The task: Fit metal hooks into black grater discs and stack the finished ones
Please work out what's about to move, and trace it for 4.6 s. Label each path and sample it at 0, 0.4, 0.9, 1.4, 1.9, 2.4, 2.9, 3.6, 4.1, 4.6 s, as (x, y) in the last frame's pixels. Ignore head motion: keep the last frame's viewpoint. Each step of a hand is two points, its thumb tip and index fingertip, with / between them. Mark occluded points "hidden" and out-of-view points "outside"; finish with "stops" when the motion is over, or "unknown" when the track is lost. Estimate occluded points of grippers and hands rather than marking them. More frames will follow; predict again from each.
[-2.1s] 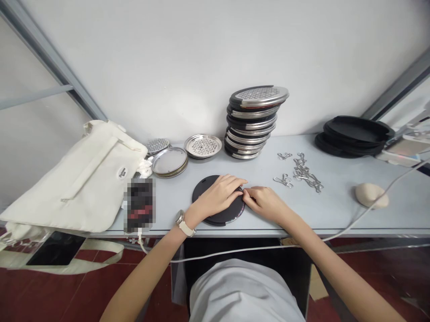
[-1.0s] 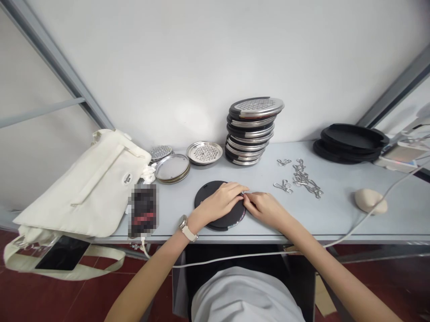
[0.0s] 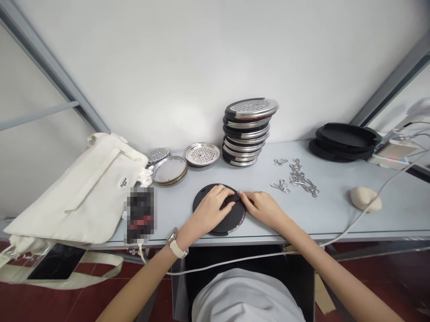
left hand: (235, 202)/(239, 197) (235, 220)/(239, 201) (238, 229)/(239, 201) stops
right hand: (240, 194)/(242, 206) (242, 192)/(241, 198) (242, 192)/(239, 191) (241, 196)/(237, 194) stops

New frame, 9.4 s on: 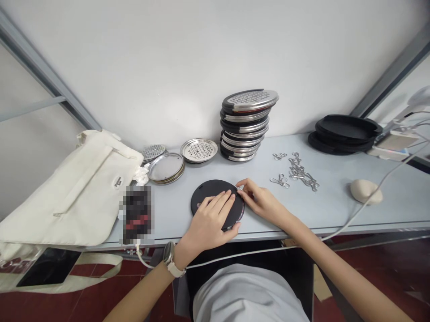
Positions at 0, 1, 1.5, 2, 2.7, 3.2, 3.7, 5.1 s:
left hand: (237, 223)/(236, 197) (237, 223)/(237, 197) (237, 223)/(237, 197) (236, 222)/(237, 197) (237, 223)/(237, 197) (237, 223)/(237, 197) (230, 237)/(224, 190) (231, 227)/(229, 196)
right hand: (240, 192)/(237, 189) (240, 190)/(234, 188) (241, 194)/(232, 190) (241, 195)/(234, 190) (240, 195)/(234, 190) (242, 191)/(238, 186) (238, 190)/(237, 192) (239, 190)/(247, 200)

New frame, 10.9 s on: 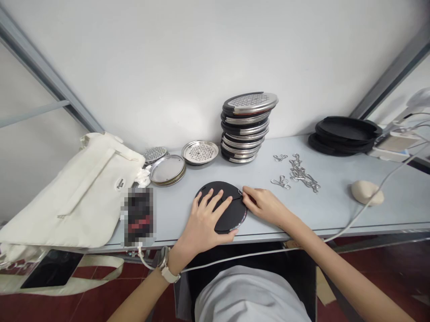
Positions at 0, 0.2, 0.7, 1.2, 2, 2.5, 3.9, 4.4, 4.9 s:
right hand: (243, 196)/(246, 202) (243, 196)/(247, 203) (245, 197)/(248, 203) (243, 195)/(247, 201) (243, 194)/(245, 201) (243, 194)/(245, 201) (243, 191)/(237, 193) stops

